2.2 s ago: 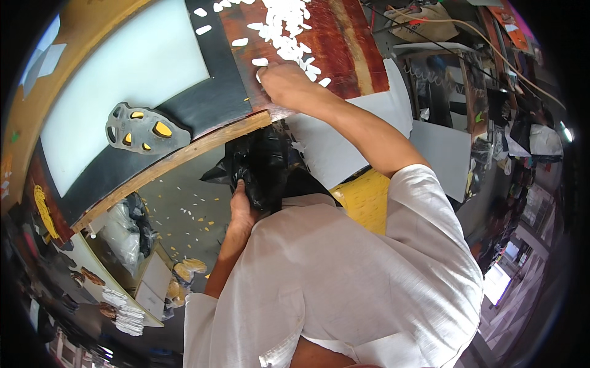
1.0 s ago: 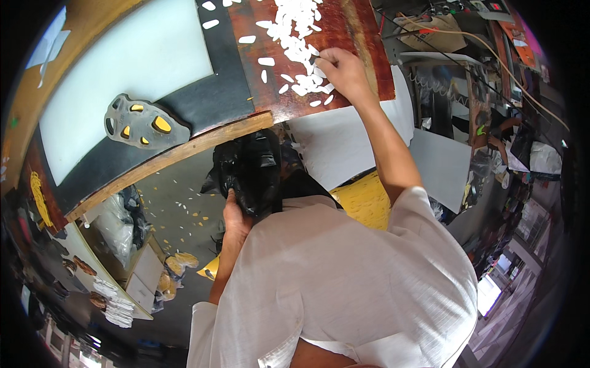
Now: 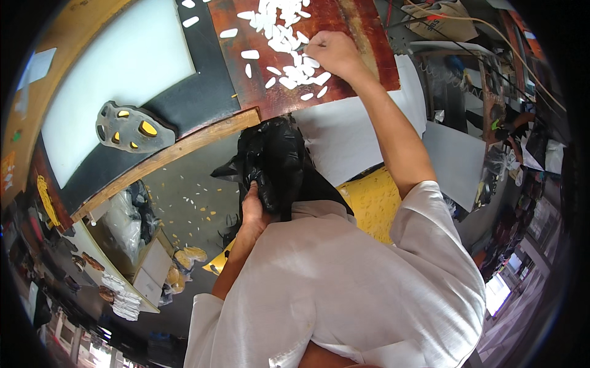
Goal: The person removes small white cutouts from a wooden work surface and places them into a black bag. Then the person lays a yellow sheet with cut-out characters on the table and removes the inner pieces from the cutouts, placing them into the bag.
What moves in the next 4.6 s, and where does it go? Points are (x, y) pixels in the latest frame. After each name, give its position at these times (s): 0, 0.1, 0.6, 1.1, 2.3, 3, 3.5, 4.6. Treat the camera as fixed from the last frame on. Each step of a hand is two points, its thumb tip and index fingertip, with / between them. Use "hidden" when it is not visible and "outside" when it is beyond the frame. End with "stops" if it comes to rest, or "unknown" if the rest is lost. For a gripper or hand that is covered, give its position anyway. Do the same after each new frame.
black plastic bag: (272, 166) (274, 166) (278, 169) (275, 173) (288, 141) (285, 145) (286, 145) (282, 148)
pile of small white cutouts: (288, 37) (287, 43) (287, 46) (289, 44) (286, 44) (277, 31) (282, 10) (282, 6)
left hand: (254, 179)/(268, 177) (258, 180)/(272, 176) (262, 185)/(275, 183) (262, 188)/(275, 185) (242, 153)/(260, 143) (258, 132)/(279, 120) (253, 136)/(275, 121) (258, 138)/(278, 124)
right hand: (308, 48)/(310, 49) (313, 50)/(316, 50) (300, 48)/(311, 46) (308, 43)/(320, 44) (330, 120)/(328, 113) (293, 132)/(284, 113) (275, 122)/(269, 106) (281, 125)/(275, 99)

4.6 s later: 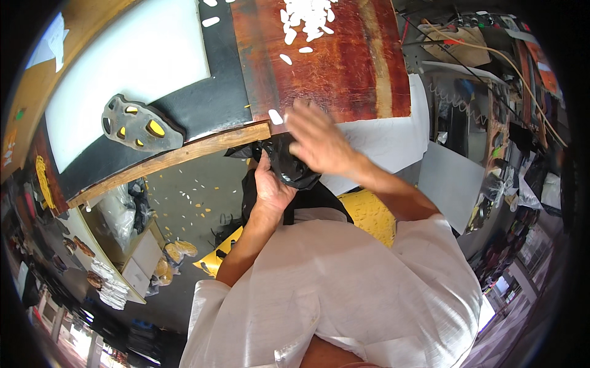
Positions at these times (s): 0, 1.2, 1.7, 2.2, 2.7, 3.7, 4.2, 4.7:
black plastic bag: (288, 161) (301, 155) (290, 168) (290, 166) (339, 140) (322, 140) (324, 135) (318, 136)
pile of small white cutouts: (307, 18) (288, 76) (282, 120) (265, 4) stops
left hand: (265, 148)/(286, 137) (274, 140)/(297, 132) (263, 149)/(286, 141) (264, 153)/(290, 147) (287, 142)/(303, 136) (281, 144)/(287, 143) (255, 132)/(263, 121) (247, 144)/(262, 127)
right hand: (291, 141)/(287, 114) (275, 71)/(285, 48) (299, 150)/(291, 135) (314, 132)/(318, 130) (404, 105)/(395, 98) (349, 146)/(347, 141) (351, 146)/(349, 138) (336, 118)/(335, 111)

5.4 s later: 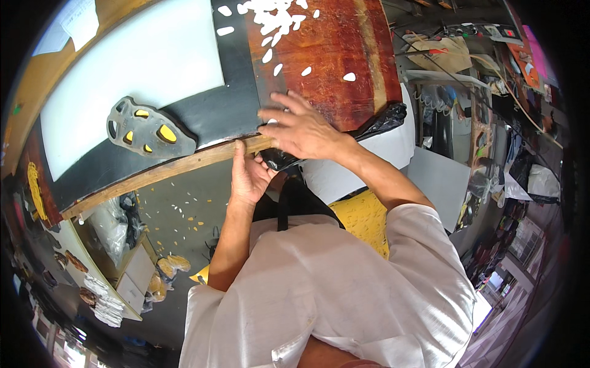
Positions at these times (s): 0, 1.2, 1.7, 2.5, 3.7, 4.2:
black plastic bag: (318, 150) (332, 130) (349, 139) hidden (368, 154) hidden
small yellow cutout: hidden hidden hidden outside outside (233, 147)
left hand: (236, 140)/(263, 134) (250, 168)/(264, 157) (255, 186)/(272, 174) unknown
right hand: (282, 139)/(268, 125) outside outside outside outside (243, 87)/(242, 84)

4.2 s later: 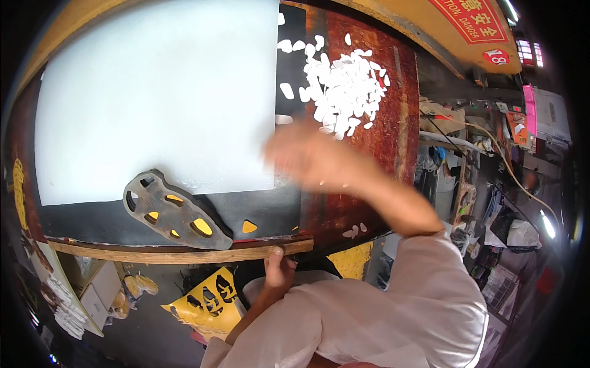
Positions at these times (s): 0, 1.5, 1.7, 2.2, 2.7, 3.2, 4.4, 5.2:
black plastic bag: hidden (339, 247) (338, 247) (330, 241) (339, 239) (306, 244) (321, 238) (357, 240)
pile of small white cutouts: (346, 90) (345, 140) (352, 173) (351, 215) (371, 224) (358, 211) (377, 97) (377, 97)
left hand: (276, 250)/(283, 233) (266, 244)/(275, 228) (291, 248)/(288, 238) (292, 222)/(299, 231) (290, 231)/(299, 236) (287, 231)/(292, 235) (281, 252)/(286, 247) (329, 256)/(332, 234)
right hand: (279, 160)/(277, 155) (316, 159)/(316, 126) (328, 183)/(329, 158) (335, 222)/(335, 205) (338, 261)/(336, 255) (351, 217)/(354, 202) (348, 244)/(343, 241) (411, 208)/(405, 212)

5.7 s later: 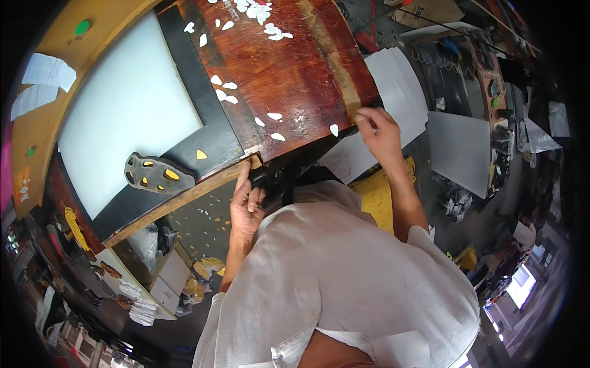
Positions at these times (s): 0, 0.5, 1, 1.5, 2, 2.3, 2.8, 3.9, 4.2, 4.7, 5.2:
black plastic bag: (304, 155) (304, 159) (297, 164) (294, 162) (298, 164) (294, 165) (294, 162) stops
pile of small white cutouts: (258, 13) (258, 13) (258, 13) (258, 13) (257, 17) (272, 81) (281, 86) (279, 86) (278, 111) (291, 158) hidden
left hand: (245, 180)/(252, 166) (271, 177)/(275, 183) (256, 168)/(256, 169) (258, 175)/(257, 171) (257, 180)/(254, 180) (254, 180)/(251, 177) (248, 176)/(250, 172) (249, 167)/(252, 168) (253, 167)/(256, 167) (253, 166)/(261, 168) (258, 167)/(265, 170)
right hand: (357, 118)/(359, 110) (321, 148)/(315, 144) (266, 119)/(256, 108) (287, 114)/(280, 106) (251, 31)/(239, 12) (273, 87)/(262, 78) (296, 87)/(301, 86) (283, 101)/(280, 80) (276, 128)/(268, 119) (316, 155)/(314, 149) (296, 98)/(293, 85)

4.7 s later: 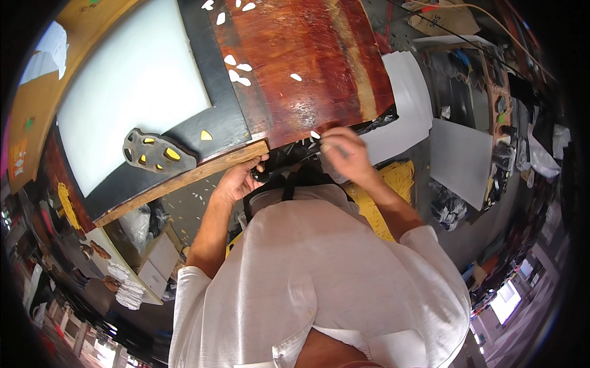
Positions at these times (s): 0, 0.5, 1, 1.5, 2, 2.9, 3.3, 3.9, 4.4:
left hand: (257, 153)/(265, 156) (262, 154)/(269, 158) (268, 156)/(274, 157) (268, 157)/(274, 157) (272, 159)/(280, 166) (272, 165)/(279, 167) (268, 162)/(272, 163) (261, 152)/(268, 154) (259, 152)/(266, 155)
right hand: (325, 147)/(324, 141) (311, 87)/(310, 74) (231, 74)/(227, 55) (310, 157)/(310, 152) outside outside (280, 102)/(273, 84) (293, 135)/(288, 116) (321, 144)/(317, 139)

